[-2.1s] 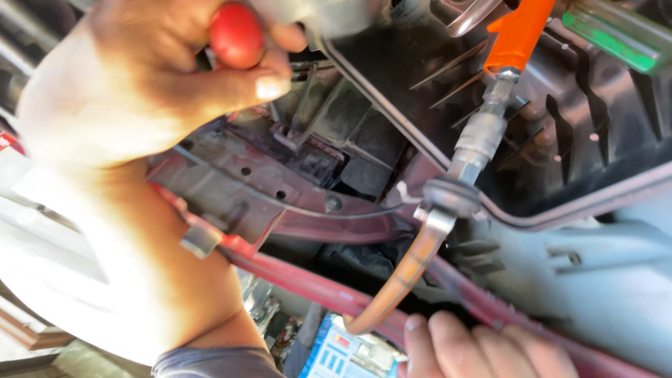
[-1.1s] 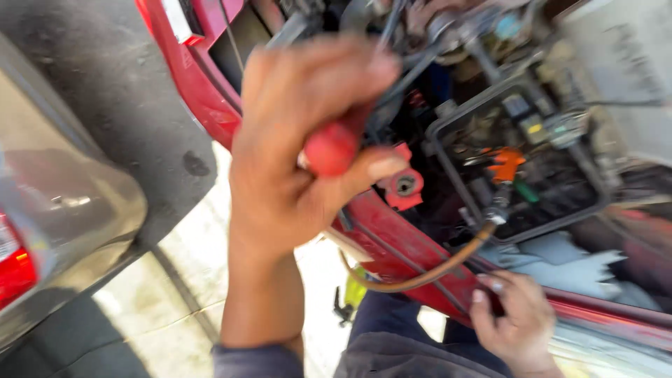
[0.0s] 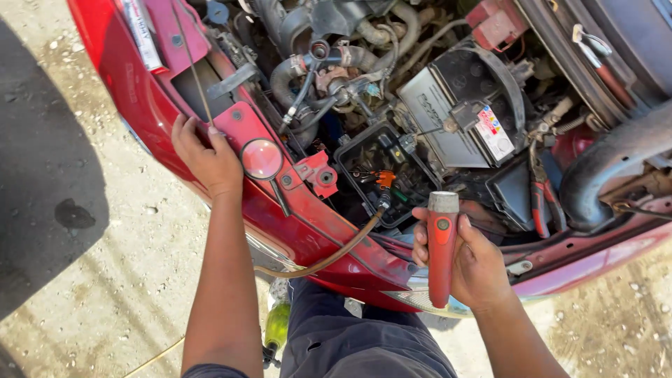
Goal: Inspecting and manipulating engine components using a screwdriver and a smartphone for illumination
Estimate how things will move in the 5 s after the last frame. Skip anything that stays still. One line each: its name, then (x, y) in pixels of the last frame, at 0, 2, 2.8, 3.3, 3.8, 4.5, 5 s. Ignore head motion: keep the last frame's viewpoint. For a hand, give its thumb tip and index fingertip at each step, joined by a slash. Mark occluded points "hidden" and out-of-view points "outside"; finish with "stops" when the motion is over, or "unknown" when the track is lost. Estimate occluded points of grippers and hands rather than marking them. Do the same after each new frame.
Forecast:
thick curved black radiator hose: (303, 118) (303, 118) (311, 119) (315, 104) (314, 103) (308, 106) (309, 105)

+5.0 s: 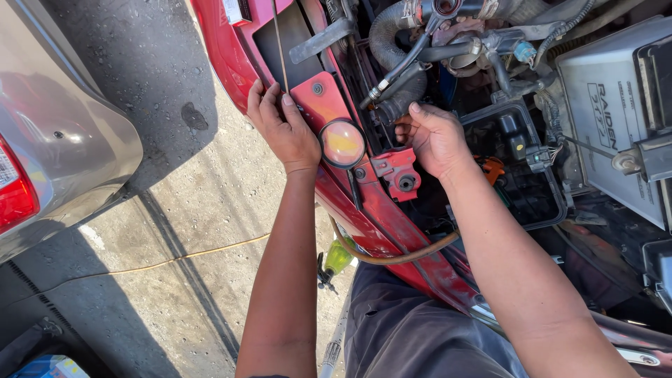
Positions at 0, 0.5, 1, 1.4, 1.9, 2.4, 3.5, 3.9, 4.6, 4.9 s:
left hand: (285, 98)/(278, 87) (283, 100)/(276, 86) (283, 99)/(277, 86) (306, 102)/(294, 91) (399, 138)/(394, 57) (396, 121)/(385, 73) (396, 121)/(393, 63) (395, 122)/(395, 64) (399, 124)/(398, 60) (402, 120)/(401, 57)
right hand: (409, 107)/(406, 114) (409, 109)/(405, 114) (403, 97)/(408, 107) (410, 102)/(412, 108) (412, 107)/(411, 114) (407, 120)/(408, 107) (396, 129)/(394, 127) (386, 136)/(380, 114) (402, 156)/(400, 145) (383, 124)/(384, 127)

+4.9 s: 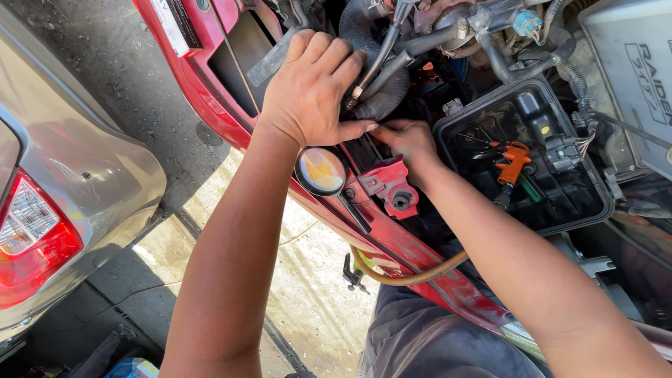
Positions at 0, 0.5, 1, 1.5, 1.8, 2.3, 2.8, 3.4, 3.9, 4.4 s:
right hand: (370, 127)/(373, 129) (368, 131)/(369, 125) (366, 132)/(369, 123) (366, 140)/(368, 134) (363, 135)/(365, 131) (364, 137)/(365, 132) (371, 136)/(367, 132) (363, 135)/(361, 129) stops

